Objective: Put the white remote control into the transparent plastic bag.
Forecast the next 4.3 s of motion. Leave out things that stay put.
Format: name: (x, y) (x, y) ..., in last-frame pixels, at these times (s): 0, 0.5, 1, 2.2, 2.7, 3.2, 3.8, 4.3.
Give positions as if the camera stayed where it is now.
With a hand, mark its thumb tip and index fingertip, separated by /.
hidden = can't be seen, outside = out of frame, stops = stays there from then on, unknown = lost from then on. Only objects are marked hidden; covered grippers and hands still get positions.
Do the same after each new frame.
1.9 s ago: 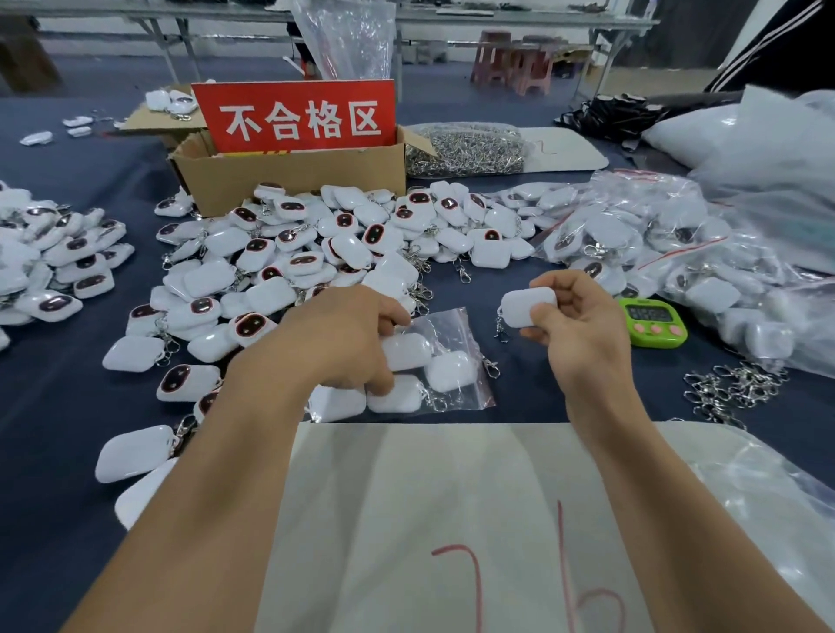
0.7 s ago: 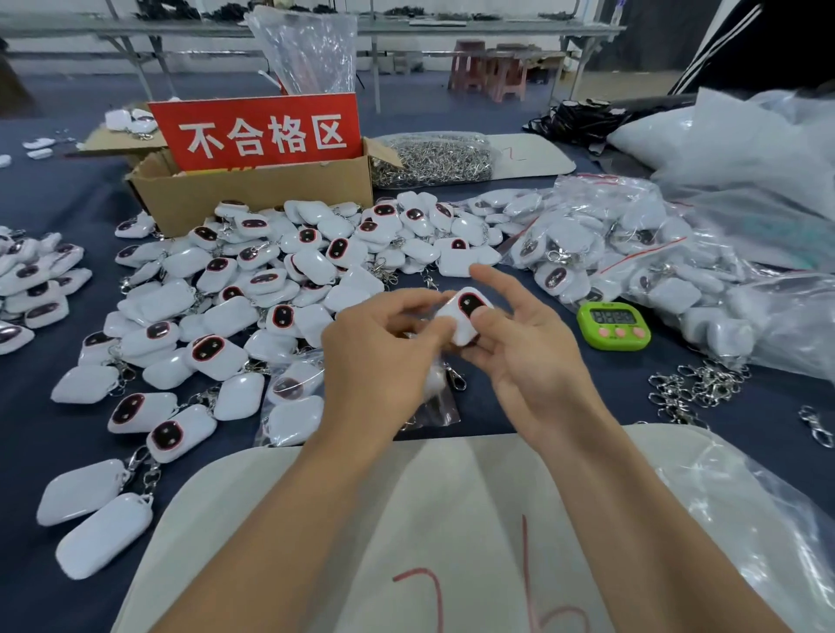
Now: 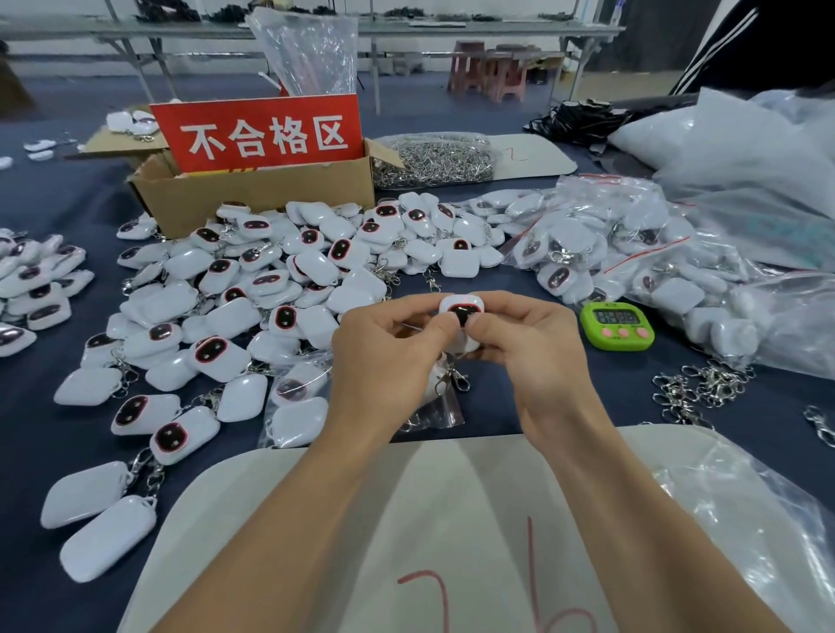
white keychain remote control: (461, 320) (449, 314) (459, 316) (445, 316) (457, 339) (419, 350) (395, 358) (388, 365)
left hand: (456, 311)/(465, 290) (438, 299)/(448, 283) (449, 312)/(450, 288) (436, 293)/(451, 300) (283, 281)/(303, 253) (304, 289)/(324, 266) (296, 287)/(315, 263) (286, 295)/(311, 271)
right hand: (467, 329)/(451, 310) (455, 336)/(437, 300) (456, 335)/(445, 311) (461, 313)/(455, 328) (472, 327)/(472, 327) (461, 341)/(482, 373) (454, 342)/(444, 361) (449, 359)/(411, 363)

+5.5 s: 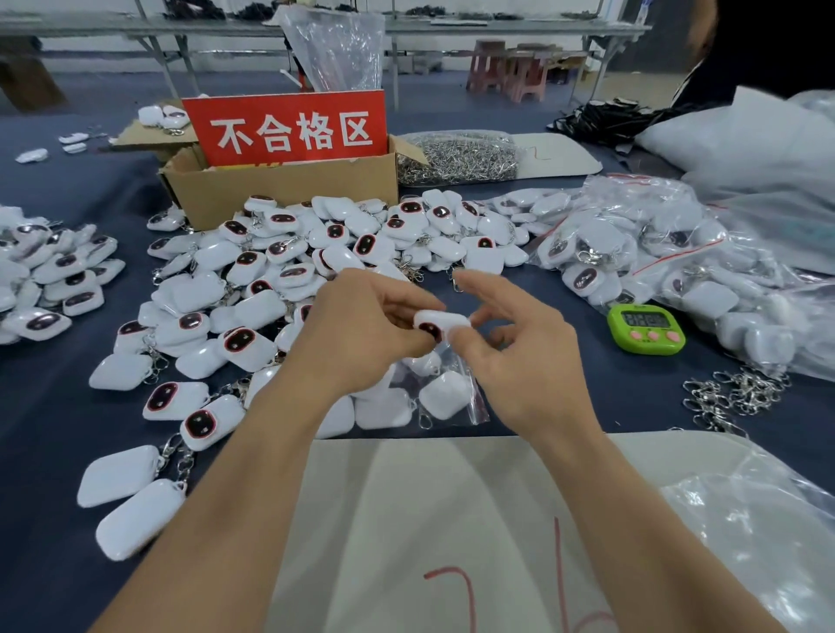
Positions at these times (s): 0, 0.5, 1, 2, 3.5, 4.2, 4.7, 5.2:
transparent zip bag with red seal: (402, 384) (402, 384) (402, 384) (402, 384) (402, 384) (402, 384) (399, 382) (419, 383)
white keychain remote control: (441, 328) (468, 318) (468, 320) (471, 312) (481, 290) (492, 297) (496, 297) (506, 297)
left hand: (429, 341)/(446, 310) (451, 306)/(460, 284) (455, 331)/(465, 282) (458, 322)/(455, 277) (398, 284)/(403, 274) (357, 402)/(381, 322) (398, 387)/(419, 323) (465, 378)/(475, 338)
right hand: (455, 326)/(452, 277) (474, 312)/(457, 327) (472, 311)/(459, 331) (470, 328)/(458, 312) (473, 312)/(483, 268) (516, 295)/(487, 299) (517, 292)/(490, 299) (523, 293)/(497, 300)

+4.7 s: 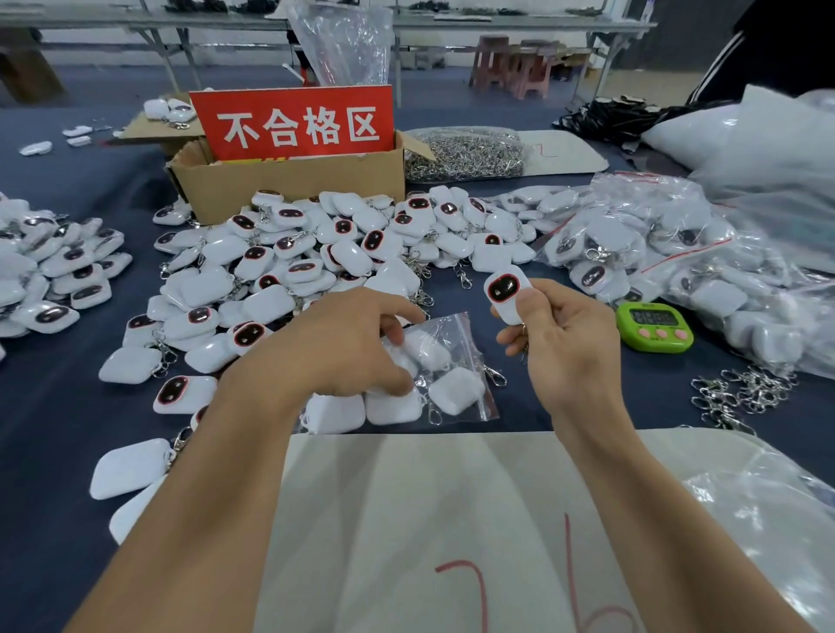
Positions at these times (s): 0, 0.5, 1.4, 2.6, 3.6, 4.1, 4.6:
transparent zip bag with red seal: (410, 377) (430, 379) (409, 379) (409, 381) (441, 283) (395, 322) (390, 342)
white keychain remote control: (509, 294) (518, 294) (477, 344) (398, 387) hidden hidden hidden
left hand: (409, 382)/(429, 319) (476, 374)/(486, 334) (468, 337)/(469, 306) (405, 317)/(424, 305) (403, 220)/(395, 260) (386, 246)/(342, 271) (407, 253)/(370, 287)
right hand: (529, 289)/(501, 295) (535, 290)/(508, 297) (503, 355)/(470, 336) (459, 364)/(446, 342) (484, 209)/(483, 228) (443, 256)/(451, 264) (429, 312)/(430, 328)

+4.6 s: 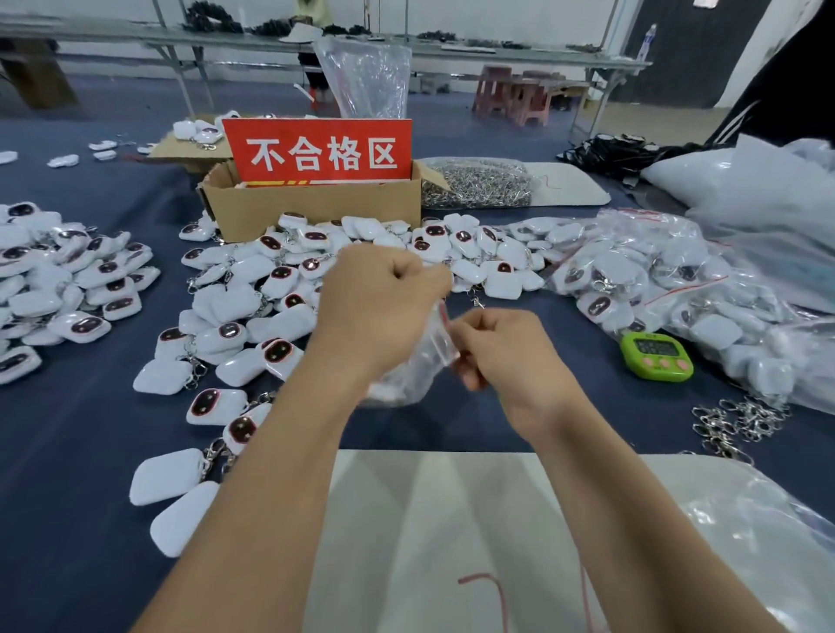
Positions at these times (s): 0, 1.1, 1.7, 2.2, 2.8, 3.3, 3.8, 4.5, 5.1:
transparent zip bag with red seal: (412, 363) (426, 404) stops
white keychain remote control: (502, 285) (495, 305) (536, 339) (500, 341) (504, 354) (495, 354) (503, 350) (521, 349) (517, 346)
left hand: (435, 282)/(402, 313) (386, 291)/(406, 292) (524, 356)/(518, 345) (483, 314)/(497, 300) (498, 346)/(502, 317) (487, 348)/(488, 319) (495, 356)/(507, 338) (486, 354)/(519, 319) (491, 329)/(473, 300)
right hand: (448, 335)/(450, 351) (489, 308)/(480, 301) (559, 334)/(547, 309) (504, 362)/(502, 344) (507, 358)/(502, 354) (489, 377)/(487, 353) (506, 367)/(497, 339) (516, 356)/(517, 334) (526, 350)/(525, 358)

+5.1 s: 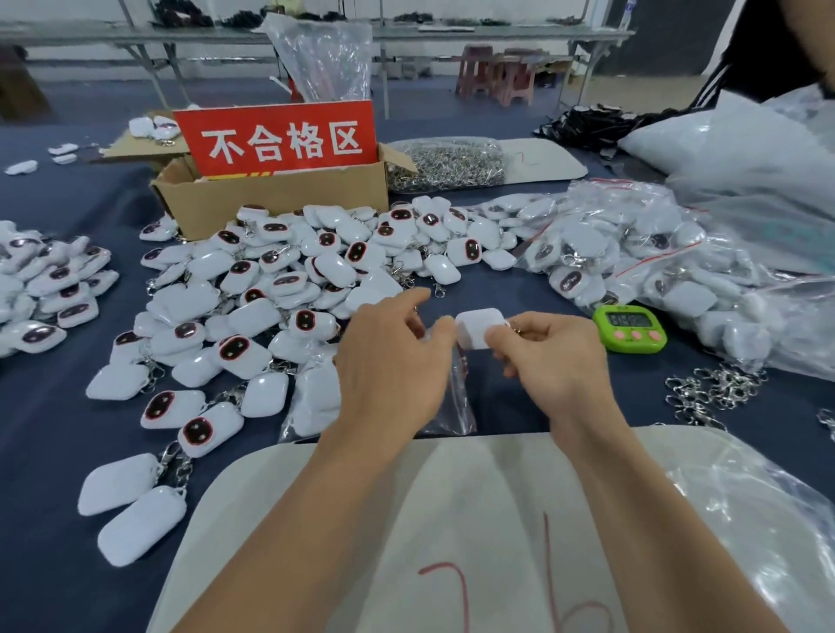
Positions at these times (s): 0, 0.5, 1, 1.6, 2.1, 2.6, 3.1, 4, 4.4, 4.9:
transparent zip bag with red seal: (376, 394) (368, 387) (361, 391) (345, 387) (345, 391) (355, 395) stops
white keychain remote control: (442, 269) (442, 269) (442, 269) (446, 284) (481, 344) (467, 328) (464, 340) (468, 330) (472, 331) (479, 325)
left hand: (449, 311)/(432, 282) (443, 326)/(459, 270) (455, 366)/(480, 339) (427, 375)/(463, 367) (447, 343)/(449, 349) (462, 322)/(475, 312) (459, 331)/(469, 327) (456, 326)/(470, 320) (462, 326)/(466, 291) (462, 337)/(477, 288)
right hand: (489, 330)/(488, 339) (447, 364)/(440, 378) (498, 313)/(482, 300) (442, 296)/(440, 280) (501, 320)/(476, 345) (479, 331)/(464, 320) (471, 340)/(460, 333) (471, 350)/(460, 320) (475, 343)/(461, 317) (488, 316)/(488, 306)

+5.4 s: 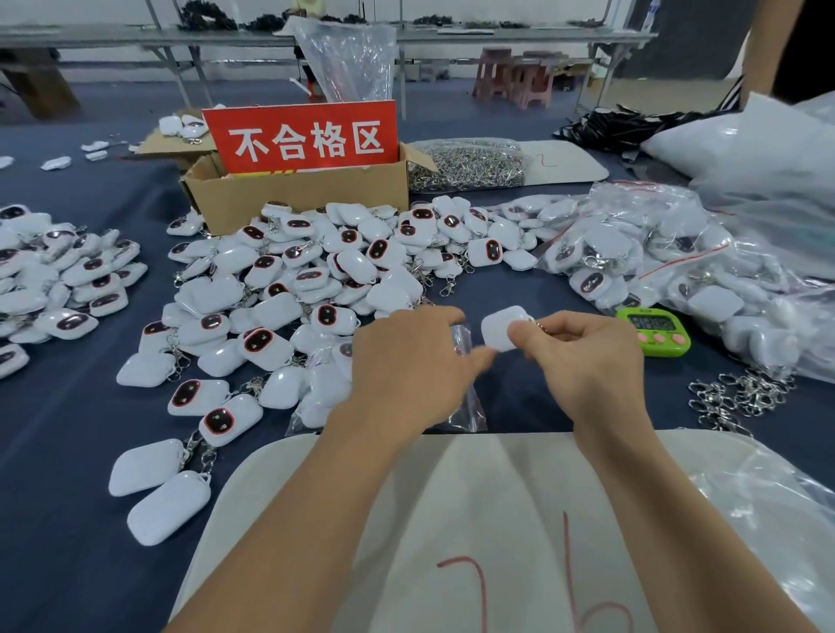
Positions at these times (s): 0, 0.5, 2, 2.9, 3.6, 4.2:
transparent zip bag with red seal: (385, 385) (411, 375) (463, 322) (466, 330) (467, 332) (473, 340)
left hand: (490, 341)/(465, 315) (460, 317)/(475, 240) (423, 252)/(431, 267) (452, 277)/(453, 274) (477, 278)/(475, 286) (492, 300)/(488, 302)
right hand: (513, 322)/(516, 328) (454, 360)/(424, 359) (545, 269)/(532, 283) (516, 285)/(518, 296) (514, 289)/(515, 299) (518, 296)/(525, 309)

